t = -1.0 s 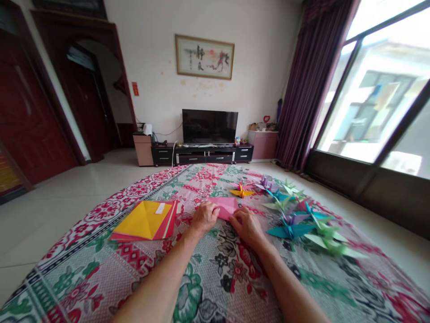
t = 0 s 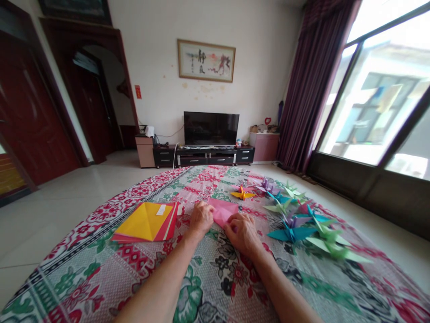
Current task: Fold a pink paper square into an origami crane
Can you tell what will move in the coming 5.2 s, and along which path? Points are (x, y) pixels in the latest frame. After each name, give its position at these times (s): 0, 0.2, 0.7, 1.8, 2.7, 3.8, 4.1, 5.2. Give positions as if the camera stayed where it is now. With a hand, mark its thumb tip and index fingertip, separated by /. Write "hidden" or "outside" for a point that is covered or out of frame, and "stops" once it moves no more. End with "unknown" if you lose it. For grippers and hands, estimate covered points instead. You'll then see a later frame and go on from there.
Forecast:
right hand: (227, 224)/(228, 232) (227, 224)/(228, 232) (225, 223)/(227, 230) (219, 231)/(214, 227) (227, 236)/(223, 230) (235, 235)/(222, 234) (233, 233)/(220, 231) (231, 234)/(219, 232)

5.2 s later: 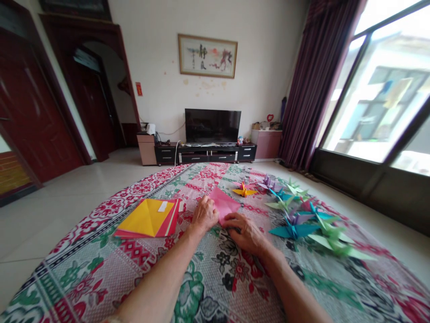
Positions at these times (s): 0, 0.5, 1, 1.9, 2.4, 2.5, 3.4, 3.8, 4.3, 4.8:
left hand: (213, 207)/(215, 205) (209, 202)/(214, 197) (209, 201)/(214, 199) (208, 200)/(212, 195) (213, 201)/(213, 206) (213, 200)/(213, 207) (216, 212)/(215, 205) (217, 214)/(215, 203) stops

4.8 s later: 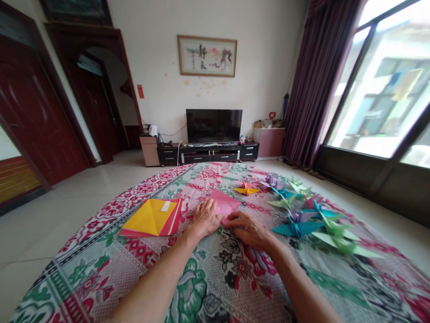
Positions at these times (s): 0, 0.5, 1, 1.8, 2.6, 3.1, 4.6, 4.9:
left hand: (222, 214)/(216, 202) (224, 215)/(216, 201) (223, 215)/(216, 202) (219, 211)/(217, 202) (220, 212)/(217, 203) (216, 207)/(217, 203) (204, 195)/(207, 193) (218, 204)/(216, 194)

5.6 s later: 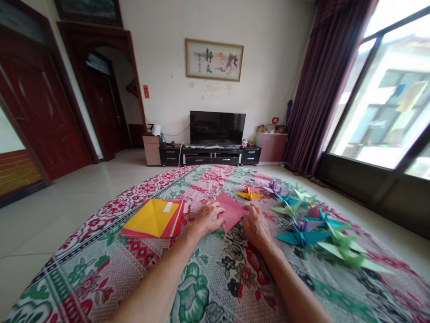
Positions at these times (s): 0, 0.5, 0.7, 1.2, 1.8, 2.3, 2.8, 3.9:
pink origami paper: (230, 212) (232, 215) stops
left hand: (225, 219)/(226, 215) (222, 218)/(228, 218) (224, 222)/(229, 219) (221, 222)/(227, 220) (216, 226)/(225, 221) (214, 231)/(224, 221) (216, 225)/(220, 228) (220, 228)/(226, 220)
right hand: (248, 217)/(243, 207) (251, 225)/(238, 220) (248, 223)/(239, 222) (247, 233)/(240, 233) (252, 231)/(243, 231) (247, 219)/(244, 222) (246, 219)/(242, 211) (246, 218)/(244, 213)

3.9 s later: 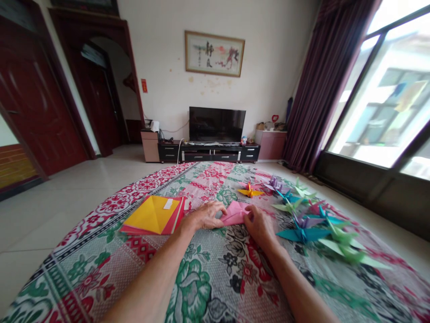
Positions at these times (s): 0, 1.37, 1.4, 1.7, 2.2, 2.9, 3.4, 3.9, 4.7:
left hand: (222, 225)/(227, 217) (223, 224)/(237, 220) (223, 224)/(237, 219) (223, 223)/(237, 221) (233, 220)/(236, 222) (233, 219)/(241, 216) (236, 220)/(240, 218) (242, 222)/(241, 222) (235, 216)/(239, 219)

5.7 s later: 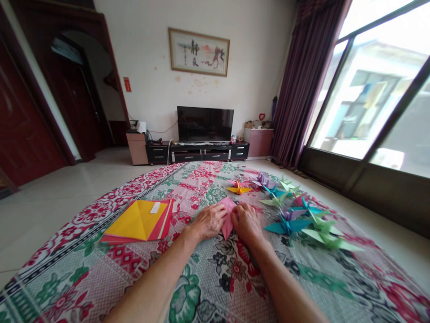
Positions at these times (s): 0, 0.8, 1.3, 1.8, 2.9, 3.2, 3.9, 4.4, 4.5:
right hand: (235, 212)/(234, 213) (235, 212)/(234, 211) (235, 212)/(234, 212) (235, 213)/(234, 213) (227, 225)/(230, 217) (226, 229)/(231, 217) (233, 218)/(232, 216) (230, 222)/(232, 216) (228, 226)/(232, 216)

